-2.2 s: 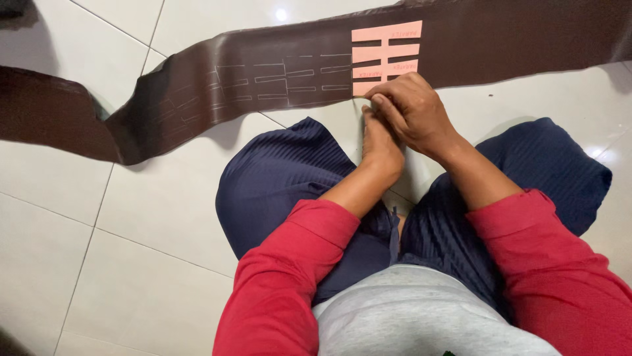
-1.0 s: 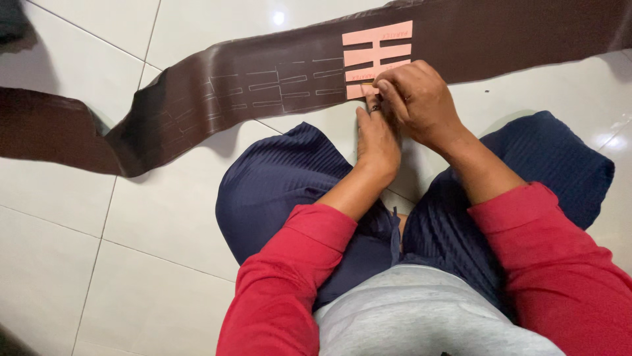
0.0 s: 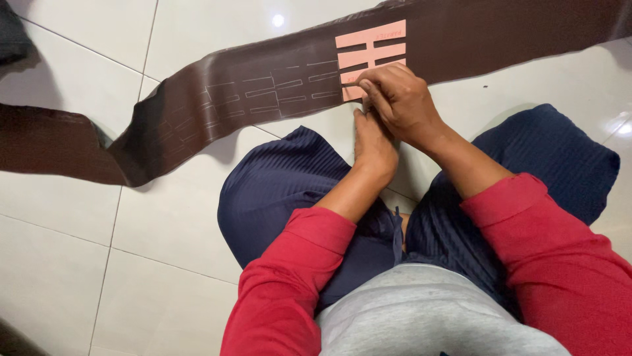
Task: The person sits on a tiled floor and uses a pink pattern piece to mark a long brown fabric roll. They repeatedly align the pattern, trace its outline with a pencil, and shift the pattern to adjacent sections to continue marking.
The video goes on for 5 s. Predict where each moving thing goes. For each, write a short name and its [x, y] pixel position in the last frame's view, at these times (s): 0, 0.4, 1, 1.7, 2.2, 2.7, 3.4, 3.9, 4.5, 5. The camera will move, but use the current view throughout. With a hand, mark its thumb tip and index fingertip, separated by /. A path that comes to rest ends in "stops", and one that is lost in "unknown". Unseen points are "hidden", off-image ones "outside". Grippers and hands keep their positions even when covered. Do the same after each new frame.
pink slotted pattern piece: [372, 60] [372, 58] [370, 57] [374, 56] [373, 54] [372, 54] [388, 49] [395, 43] [401, 40] [394, 41]
thin marking pencil: [357, 84] [355, 82] [379, 57] [357, 62] [352, 51] [356, 46] [413, 27] [453, 19] [461, 27] [421, 32]
left hand: [388, 133]/[384, 100] [391, 130]/[385, 100] [388, 125]/[384, 89] [388, 129]/[384, 110] [390, 131]/[387, 111] [389, 129]/[386, 104] [403, 113]/[405, 78] [419, 126]/[420, 67] [424, 124]/[427, 64] [410, 111]/[414, 68]
right hand: [364, 83]/[364, 80] [363, 82]/[363, 78] [387, 53]/[389, 56] [364, 61]/[365, 60] [360, 55]/[359, 52] [365, 49]/[365, 48] [426, 24]/[425, 26] [468, 13]/[464, 21] [474, 16]/[472, 26] [429, 27]/[430, 30]

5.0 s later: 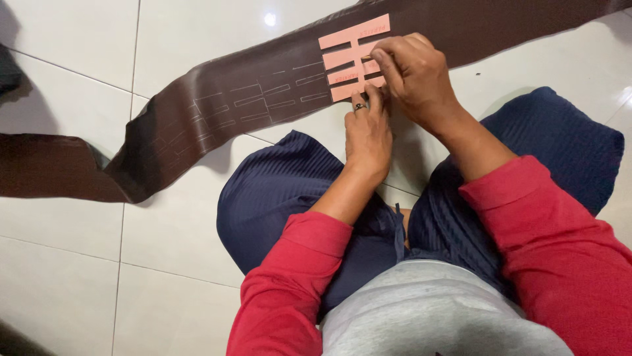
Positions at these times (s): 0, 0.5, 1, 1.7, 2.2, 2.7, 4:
pink slotted pattern piece: [357, 58] [355, 58] [365, 55] [363, 59] [361, 60] [373, 57] [354, 71]
thin marking pencil: [371, 56] [398, 52] [414, 64] [384, 77] [414, 74] [425, 84] hidden
left hand: [381, 124]/[379, 83] [391, 134]/[382, 79] [400, 133]/[392, 77] [388, 123]/[387, 82] [397, 135]/[388, 81] [399, 112]/[395, 89] [352, 89]/[352, 80]
right hand: [377, 51]/[380, 53] [405, 45]/[408, 52] [419, 56]/[424, 63] [389, 74]/[392, 74] [419, 66]/[422, 68] [432, 80]/[433, 81] [392, 59]/[402, 57]

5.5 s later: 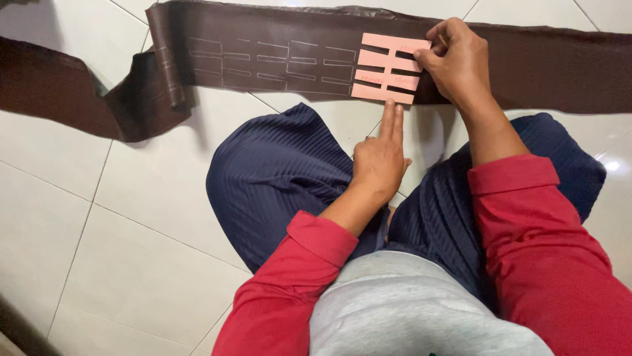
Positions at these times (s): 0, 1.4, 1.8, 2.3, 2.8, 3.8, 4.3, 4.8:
pink slotted pattern piece: [388, 69] [399, 66] [396, 66] [395, 66] [403, 63] [382, 71] stops
thin marking pencil: hidden hidden [458, 36] [458, 36] [534, 36] [402, 106] [365, 93] [353, 90]
left hand: [408, 161]/[393, 105] [402, 150]/[385, 101] [400, 149]/[382, 101] [396, 145]/[388, 94] [391, 126]/[406, 85] [375, 135]/[388, 95] [375, 135]/[382, 104] [380, 128]/[378, 97]
right hand: [417, 52]/[431, 38] [436, 45]/[441, 37] [432, 48]/[436, 41] [431, 45]/[437, 39] [550, 4]/[530, 19] [408, 110]/[403, 102] [371, 96]/[369, 90] [360, 93]/[360, 87]

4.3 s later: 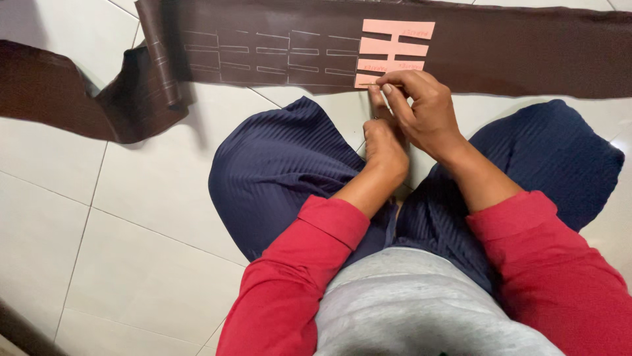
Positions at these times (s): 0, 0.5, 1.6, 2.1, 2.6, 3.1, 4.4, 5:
pink slotted pattern piece: [393, 54] [391, 53] [388, 48] [383, 49] [380, 49] [377, 50] [372, 50] [368, 51]
thin marking pencil: [379, 84] [365, 82] [368, 64] [370, 53] [385, 44] [367, 52] [357, 30] [372, 32]
left hand: [386, 129]/[393, 94] [391, 121]/[389, 87] [387, 120]/[388, 83] [383, 126]/[375, 97] [380, 120]/[385, 76] [380, 124]/[378, 85] [374, 122]/[377, 81] [369, 123]/[374, 76]
right hand: [387, 87]/[384, 81] [374, 84]/[373, 78] [376, 67]/[375, 62] [381, 57]/[378, 52] [392, 43]/[392, 41] [378, 48]/[376, 46] [370, 33]/[367, 28] [384, 29]/[381, 30]

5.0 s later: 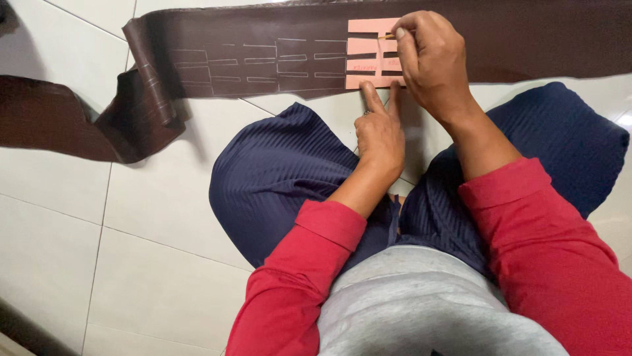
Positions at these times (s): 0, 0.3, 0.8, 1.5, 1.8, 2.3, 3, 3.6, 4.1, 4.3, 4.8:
thin marking pencil: [390, 36] [389, 35] [400, 31] [438, 38] [434, 43] [426, 55] [435, 64] [429, 78] [413, 80] [399, 84] [428, 89]
left hand: [385, 128]/[389, 80] [384, 126]/[388, 80] [380, 126]/[386, 77] [389, 127]/[390, 76] [395, 132]/[390, 80] [397, 133]/[391, 81] [397, 134]/[393, 82] [398, 136]/[392, 86] [395, 135]/[390, 87] [386, 130]/[391, 86] [396, 137]/[393, 89]
right hand: [403, 32]/[400, 34] [401, 31]/[399, 33] [419, 23]/[414, 25] [456, 35]/[449, 37] [450, 43]/[445, 43] [441, 50]/[436, 50] [449, 63]/[444, 62] [439, 76]/[437, 76] [419, 75]/[419, 74] [405, 82]/[405, 80] [437, 87]/[435, 86]

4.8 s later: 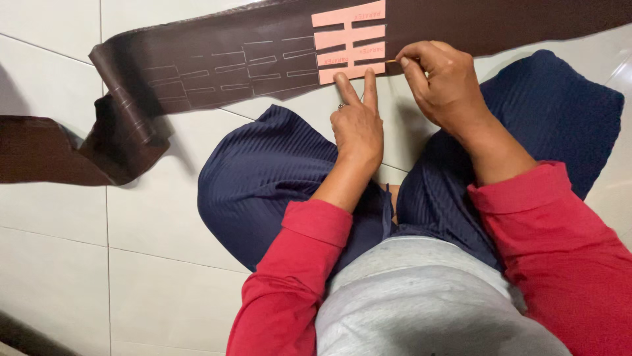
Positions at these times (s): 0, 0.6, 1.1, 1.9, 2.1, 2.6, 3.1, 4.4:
pink slotted pattern piece: [350, 42] [351, 45] [355, 47] [350, 43] [348, 44] [354, 40] outside outside
thin marking pencil: [396, 60] [395, 69] [398, 82] [327, 85] [330, 84] hidden hidden hidden
long brown fabric strip: [282, 48] [282, 48] [282, 48] [282, 48] [282, 48] [282, 48] [289, 40] [253, 15]
left hand: [375, 120]/[363, 68] [376, 122]/[364, 71] [345, 78]/[345, 84] [332, 74]/[345, 66] [333, 73]/[343, 67] [334, 70]/[296, 24] [350, 74]/[305, 23] [304, 31]/outside
right hand: [405, 58]/[403, 56] [402, 73]/[401, 71] [411, 81]/[407, 77] [338, 93]/[334, 86] [346, 88]/[340, 82] [375, 49]/outside outside outside

